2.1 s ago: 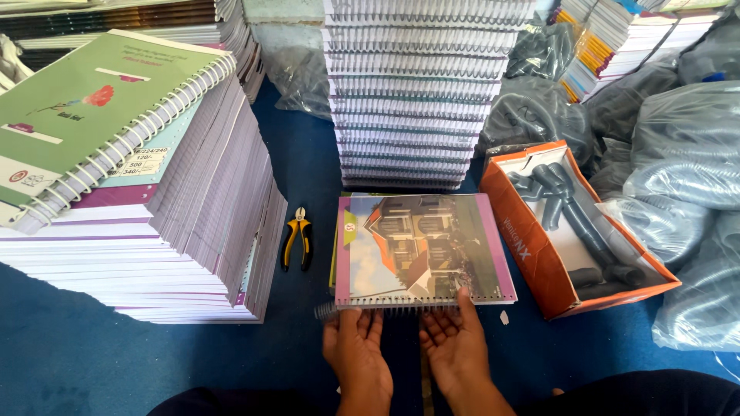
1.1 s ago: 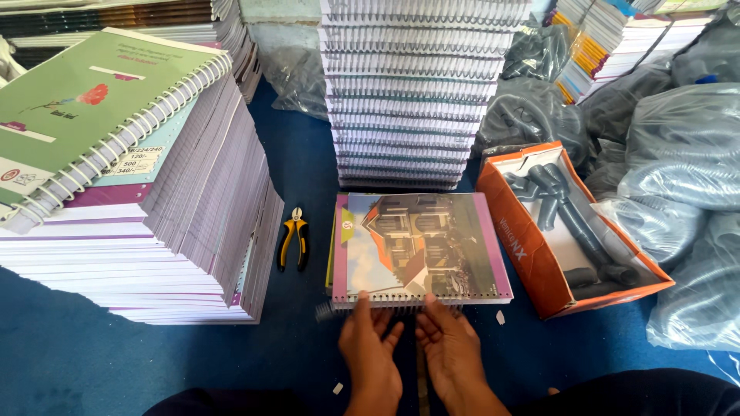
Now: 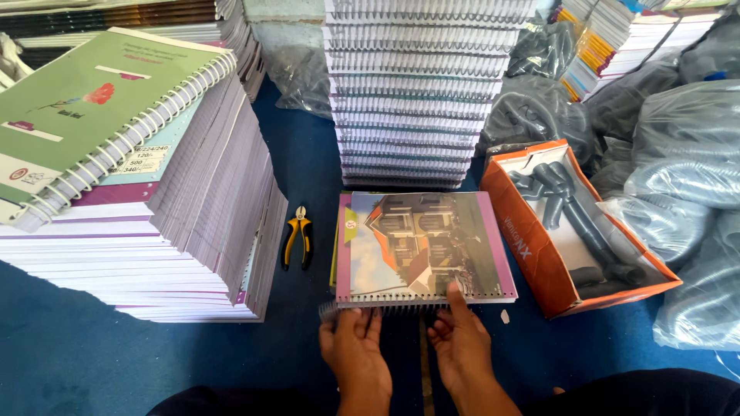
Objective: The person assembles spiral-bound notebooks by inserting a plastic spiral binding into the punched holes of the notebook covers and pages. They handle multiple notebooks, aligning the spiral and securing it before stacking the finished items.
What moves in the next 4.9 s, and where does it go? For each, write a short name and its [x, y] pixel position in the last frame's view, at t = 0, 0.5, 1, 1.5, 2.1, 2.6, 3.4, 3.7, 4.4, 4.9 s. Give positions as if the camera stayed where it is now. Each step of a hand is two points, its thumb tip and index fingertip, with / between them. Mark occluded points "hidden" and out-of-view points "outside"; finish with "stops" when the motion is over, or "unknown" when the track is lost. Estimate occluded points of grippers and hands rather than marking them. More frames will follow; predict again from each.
left hand: [351, 306]/[341, 305] [347, 298]/[348, 296] [353, 290]/[353, 297] [361, 290]/[354, 298] [363, 295]/[355, 300] [348, 301]/[342, 294] [360, 287]/[352, 294] [352, 281]/[356, 285] [364, 295]/[365, 290] [356, 291]/[364, 298]
right hand: [452, 288]/[447, 302] [446, 294]/[447, 301] [452, 299]/[446, 304] [453, 294]/[445, 301] [477, 290]/[453, 300] [463, 277]/[446, 298] [463, 281]/[444, 299] [447, 301]/[446, 300] [450, 286]/[446, 301] [480, 292]/[455, 294]

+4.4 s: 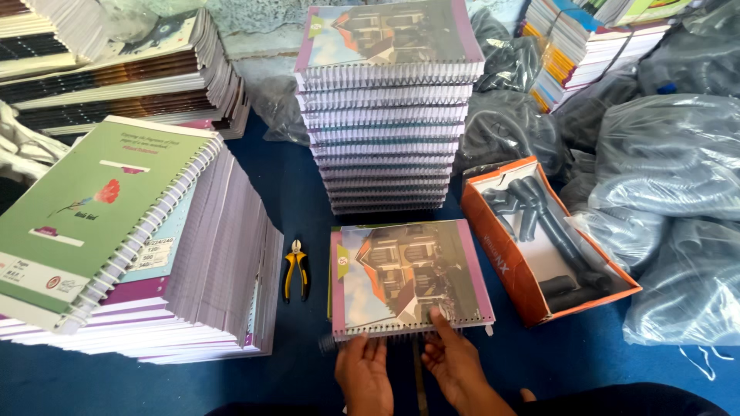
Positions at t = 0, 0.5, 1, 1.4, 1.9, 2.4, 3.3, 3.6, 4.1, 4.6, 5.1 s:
left hand: [358, 331]/[359, 323] [351, 325]/[359, 329] [345, 332]/[347, 332] [340, 337]/[339, 331] [338, 336]/[340, 332] [346, 320]/[346, 335] [346, 337]/[346, 334] [343, 320]/[352, 327] [351, 320]/[353, 332] [356, 332]/[353, 329] [359, 334]/[358, 323]
right hand: [435, 314]/[434, 326] [461, 319]/[441, 319] [458, 315]/[439, 322] [456, 309]/[441, 323] [457, 318]/[445, 328] [454, 313]/[440, 323] [440, 326]/[437, 321] [437, 331]/[439, 317] [438, 321]/[436, 321] [440, 319]/[434, 324] [431, 326]/[431, 327]

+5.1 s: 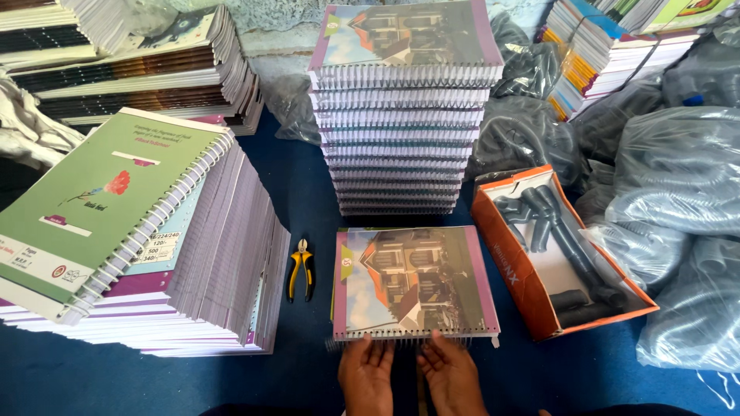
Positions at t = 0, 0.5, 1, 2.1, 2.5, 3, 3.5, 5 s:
left hand: [363, 339]/[362, 327] [356, 341]/[358, 330] [352, 335]/[354, 334] [349, 340]/[352, 329] [350, 327]/[362, 326] [359, 321]/[362, 340] [351, 349]/[349, 334] [359, 337]/[357, 325]
right hand: [437, 335]/[436, 335] [465, 329]/[452, 332] [467, 317]/[451, 326] [440, 324]/[433, 336] [438, 329]/[435, 335] [469, 330]/[451, 335] [472, 322]/[450, 329] [460, 321]/[452, 334]

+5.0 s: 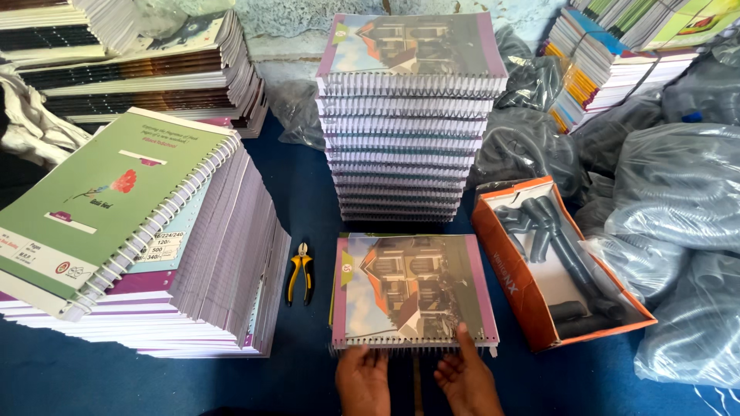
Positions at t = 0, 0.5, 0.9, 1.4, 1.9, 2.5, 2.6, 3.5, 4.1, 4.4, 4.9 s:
left hand: [360, 342]/[357, 330] [361, 324]/[373, 336] [357, 344]/[359, 334] [354, 335]/[359, 337] [351, 348]/[353, 339] [354, 329]/[364, 332] [364, 336]/[364, 332] [363, 329]/[366, 351] [345, 350]/[351, 338] [344, 350]/[350, 341] [345, 342]/[349, 349]
right hand: [461, 328]/[452, 342] [449, 339]/[445, 338] [457, 332]/[446, 340] [477, 337]/[461, 346] [475, 330]/[460, 349] [463, 336]/[455, 341] [464, 331]/[455, 343] [485, 335]/[464, 330] [486, 333]/[468, 346] [486, 336]/[470, 341] [484, 340]/[469, 343]

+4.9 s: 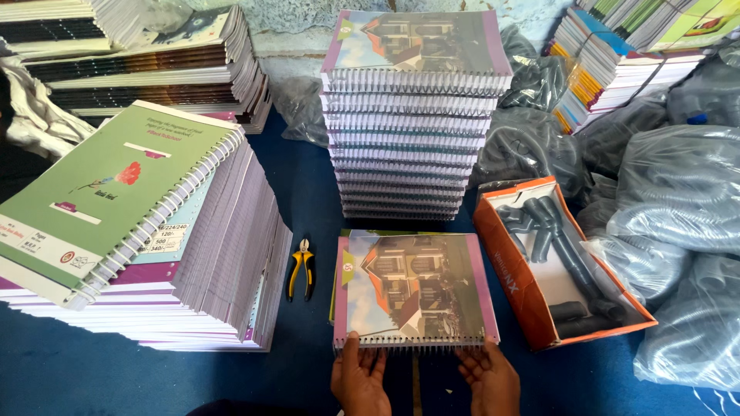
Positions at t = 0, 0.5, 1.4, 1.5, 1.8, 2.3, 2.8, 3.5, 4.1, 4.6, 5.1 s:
left hand: [352, 336]/[355, 343] [356, 341]/[357, 341] [353, 323]/[363, 346] [358, 328]/[367, 332] [354, 343]/[359, 338] [345, 344]/[356, 338] [339, 347]/[351, 340] [347, 339]/[360, 346] [364, 342]/[368, 352] [387, 336]/[396, 346] [435, 362]/[437, 335]
right hand: [490, 338]/[475, 341] [491, 330]/[473, 346] [469, 341]/[466, 334] [468, 333]/[464, 343] [482, 334]/[470, 334] [491, 331]/[476, 337] [500, 331]/[484, 340] [504, 336]/[485, 335] [483, 339]/[474, 341] [480, 333]/[468, 347] [499, 331]/[466, 333]

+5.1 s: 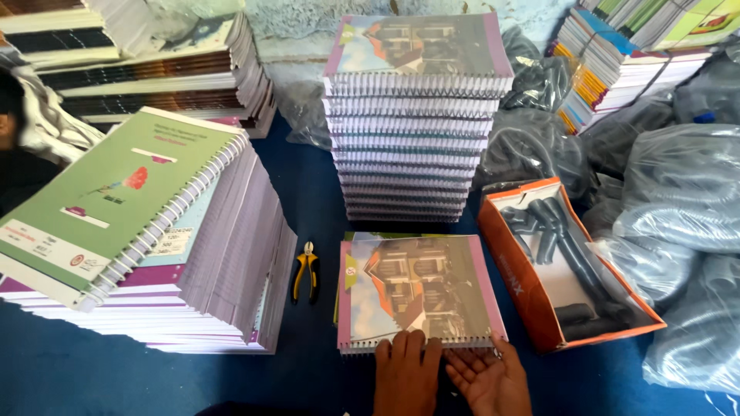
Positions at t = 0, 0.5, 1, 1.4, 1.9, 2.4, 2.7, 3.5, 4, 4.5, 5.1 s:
purple notebook with house cover: [420, 292] [423, 286] [412, 343] [416, 345] [408, 337] stops
clear plastic spiral coil: [422, 346] [423, 303] [412, 333] [416, 330] [413, 316] [414, 313] [413, 312] [415, 311] stops
left hand: [432, 368]/[433, 341] [423, 319]/[426, 295] [413, 350]/[412, 326] [420, 344]/[415, 327] [498, 342]/[499, 317] [502, 328]/[502, 313] [506, 325]/[501, 314] [504, 329]/[501, 316] [503, 325]/[500, 311] [510, 322]/[512, 316] [511, 320]/[517, 310]
right hand: [496, 335]/[464, 338] [487, 335]/[518, 309] [466, 350]/[486, 326] [471, 357]/[486, 330] [508, 338]/[503, 323] [509, 330]/[500, 320] [510, 326]/[500, 321] [509, 327]/[499, 321] [510, 325]/[498, 323] [512, 316]/[500, 315] [522, 313]/[507, 313]

